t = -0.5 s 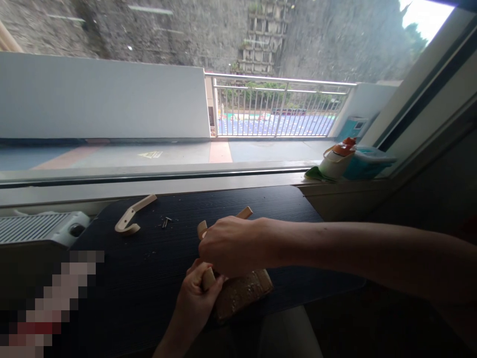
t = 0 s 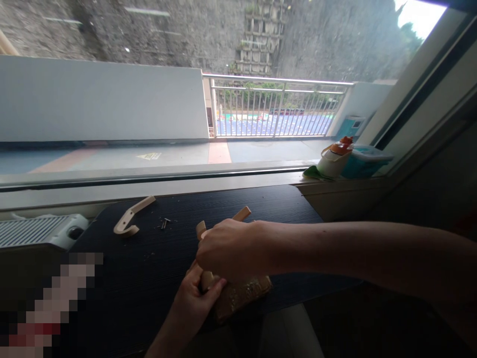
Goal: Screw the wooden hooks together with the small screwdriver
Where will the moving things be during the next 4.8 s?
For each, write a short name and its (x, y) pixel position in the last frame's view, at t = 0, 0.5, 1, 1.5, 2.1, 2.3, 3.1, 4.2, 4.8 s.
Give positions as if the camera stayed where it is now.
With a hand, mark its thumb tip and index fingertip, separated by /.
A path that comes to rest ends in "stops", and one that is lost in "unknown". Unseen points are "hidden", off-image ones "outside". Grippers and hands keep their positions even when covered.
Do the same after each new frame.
left hand: (221, 279)/(218, 278) (221, 274)/(216, 272) (221, 277)/(216, 283) (221, 277)/(216, 282) (218, 278)/(219, 276) (218, 277)/(215, 283) (219, 257)/(220, 260) (216, 278)/(216, 284) (218, 280)/(218, 275)

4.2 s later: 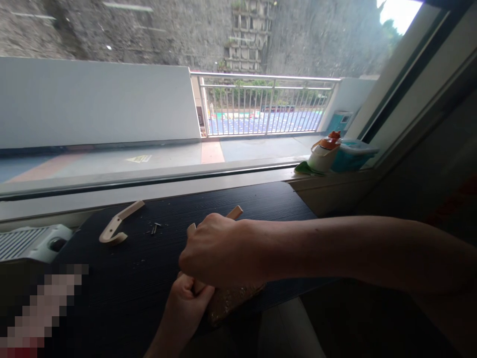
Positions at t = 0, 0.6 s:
left hand: (210, 281)/(210, 287) (212, 283)/(212, 277)

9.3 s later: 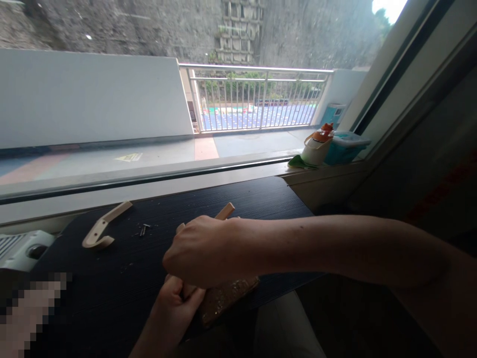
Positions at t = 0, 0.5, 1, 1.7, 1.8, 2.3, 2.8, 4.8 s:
left hand: (203, 283)/(200, 284) (206, 279)/(198, 268) (202, 279)/(198, 276) (201, 275)/(199, 287) (202, 274)/(199, 288) (205, 274)/(200, 287) (201, 265)/(197, 256) unknown

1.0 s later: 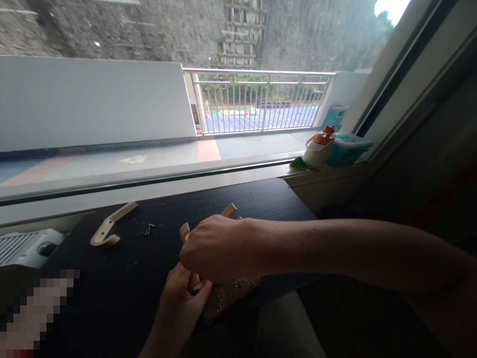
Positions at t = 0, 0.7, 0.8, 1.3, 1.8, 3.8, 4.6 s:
left hand: (204, 278)/(200, 276) (204, 274)/(202, 286) (204, 274)/(201, 287) (207, 273)/(203, 285) (204, 265)/(200, 256) unknown
right hand: (202, 270)/(209, 272) (208, 262)/(205, 270) (208, 259)/(203, 267) (208, 257)/(206, 266) (205, 267)/(209, 274) unknown

